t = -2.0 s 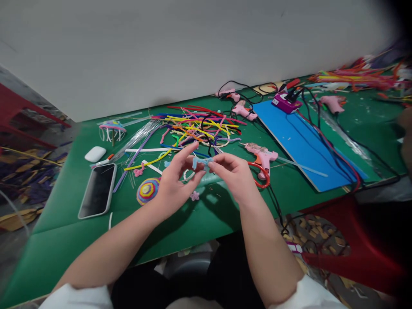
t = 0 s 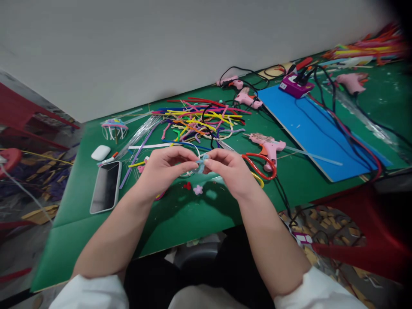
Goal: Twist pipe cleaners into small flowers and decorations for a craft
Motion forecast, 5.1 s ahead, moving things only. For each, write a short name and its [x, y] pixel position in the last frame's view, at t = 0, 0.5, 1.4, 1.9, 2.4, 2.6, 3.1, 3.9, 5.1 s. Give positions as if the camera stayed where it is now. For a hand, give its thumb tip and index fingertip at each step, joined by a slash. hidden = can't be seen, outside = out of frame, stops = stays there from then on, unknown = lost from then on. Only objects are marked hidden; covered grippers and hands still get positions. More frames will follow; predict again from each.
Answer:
light blue pipe cleaner flower: [201, 163] [197, 162] [198, 162] [198, 161] [199, 155] [202, 152] [200, 154] stops
left hand: [199, 165]/[196, 161] [193, 162]/[195, 161] [196, 158]/[195, 164] [196, 165]/[196, 162] [198, 158]/[195, 146] [200, 160]/[196, 145] [197, 159]/[194, 147] [202, 160]/[194, 138] [202, 160]/[198, 141]
right hand: [203, 161]/[203, 163] [195, 163]/[199, 166] [200, 160]/[201, 163] [201, 157]/[202, 161] [203, 155]/[203, 157] [206, 153]/[205, 153] [204, 156]/[203, 155] [205, 154]/[204, 157] [206, 154]/[206, 158]

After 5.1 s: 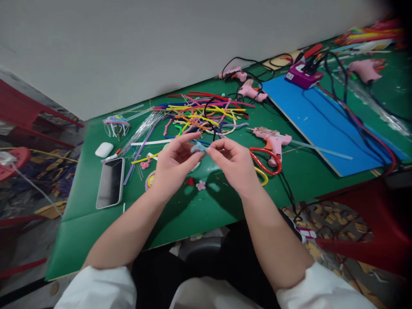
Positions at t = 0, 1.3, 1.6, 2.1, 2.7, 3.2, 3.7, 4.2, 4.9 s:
light blue pipe cleaner flower: [200, 148] [205, 150] [204, 150] [204, 150] [206, 149] [208, 145] [199, 143] [197, 146] [202, 166]
left hand: [204, 155]/[200, 135] [204, 158]/[201, 154] [203, 156]/[198, 153] [202, 155]/[198, 152] [202, 155]/[199, 152] [201, 155]/[201, 147] [197, 149]/[196, 142] [196, 150]/[195, 141] [203, 163]/[198, 136]
right hand: [208, 149]/[209, 153] [209, 150]/[208, 154] [211, 147]/[208, 150] [204, 153]/[202, 151] [208, 149]/[207, 151] [215, 148]/[211, 147] [209, 154]/[201, 142] [203, 157]/[197, 148] [208, 168]/[203, 167]

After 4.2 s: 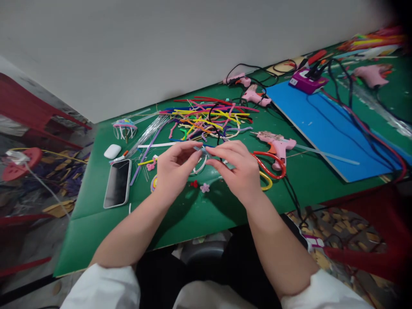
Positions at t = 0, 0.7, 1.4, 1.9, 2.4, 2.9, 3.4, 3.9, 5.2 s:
light blue pipe cleaner flower: [203, 149] [208, 169] [209, 162] [209, 160] [210, 160] [211, 166] stops
left hand: [202, 153]/[201, 145] [209, 166]/[204, 140] [212, 171]/[211, 143] [211, 170]/[211, 147] [212, 167]/[211, 148] [210, 164]/[208, 149] [211, 169]/[205, 155] [213, 172]/[210, 151] [208, 168]/[209, 155]
right hand: [209, 160]/[203, 151] [213, 171]/[208, 169] [215, 164]/[211, 161] [214, 161]/[213, 162] [214, 159]/[213, 163] [215, 162]/[214, 166] [214, 163]/[212, 167] [216, 162]/[216, 166] [212, 160]/[214, 164]

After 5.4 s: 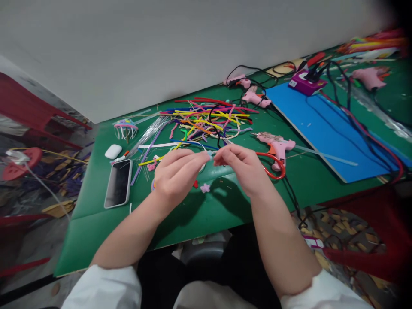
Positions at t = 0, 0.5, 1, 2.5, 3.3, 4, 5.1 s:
light blue pipe cleaner flower: [211, 154] [212, 155] [205, 154] [203, 155] [205, 152] stops
left hand: [201, 164]/[211, 159] [202, 165]/[207, 158] [208, 161]/[202, 145] [207, 160]/[207, 149] [205, 159]/[203, 141] [208, 159]/[208, 154] [206, 157]/[208, 155]
right hand: [219, 151]/[215, 160] [214, 158]/[216, 158] [212, 159]/[211, 158] [212, 160]/[209, 162] [208, 160]/[208, 157] stops

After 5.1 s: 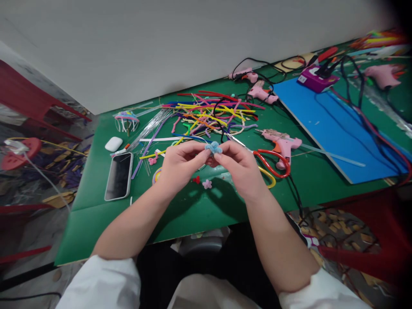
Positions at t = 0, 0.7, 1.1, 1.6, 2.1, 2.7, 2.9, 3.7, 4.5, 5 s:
left hand: [212, 152]/[214, 150] [209, 151]/[211, 151] [212, 152]/[213, 152] [212, 152]/[207, 153] [213, 157]/[208, 161] [216, 157]/[212, 159] [216, 159]/[215, 157] [219, 157]/[216, 156] [213, 151]/[212, 151] [215, 156]/[216, 144]
right hand: [214, 154]/[215, 159] [213, 154]/[213, 156] [214, 154]/[213, 158] [218, 153]/[214, 156] [223, 163]/[213, 163] [220, 160]/[219, 159] [222, 158]/[221, 159] [222, 159]/[220, 163] [219, 149]/[216, 153] [222, 151]/[220, 157]

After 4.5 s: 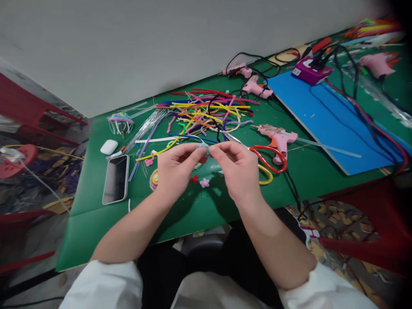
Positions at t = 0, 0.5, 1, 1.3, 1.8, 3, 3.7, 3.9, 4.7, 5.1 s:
light blue pipe cleaner flower: [205, 148] [207, 148] [208, 147] [202, 149] [201, 148] [203, 147] [207, 146] [207, 147] [182, 207] [183, 207]
left hand: [206, 150]/[206, 150] [208, 154]/[209, 143] [206, 157]/[207, 136] [203, 157]/[203, 133] [205, 155]/[198, 136] [198, 154]/[202, 147] [206, 156]/[202, 141] [205, 155]/[203, 147] [172, 209]/[176, 205] [179, 209]/[182, 206]
right hand: [212, 148]/[210, 152] [215, 149]/[214, 155] [214, 149]/[214, 157] [211, 151]/[210, 158] [214, 147]/[210, 152] [215, 147]/[212, 151] [212, 151]/[214, 149] [213, 154]/[212, 153] [191, 206]/[189, 206] [188, 205]/[183, 205]

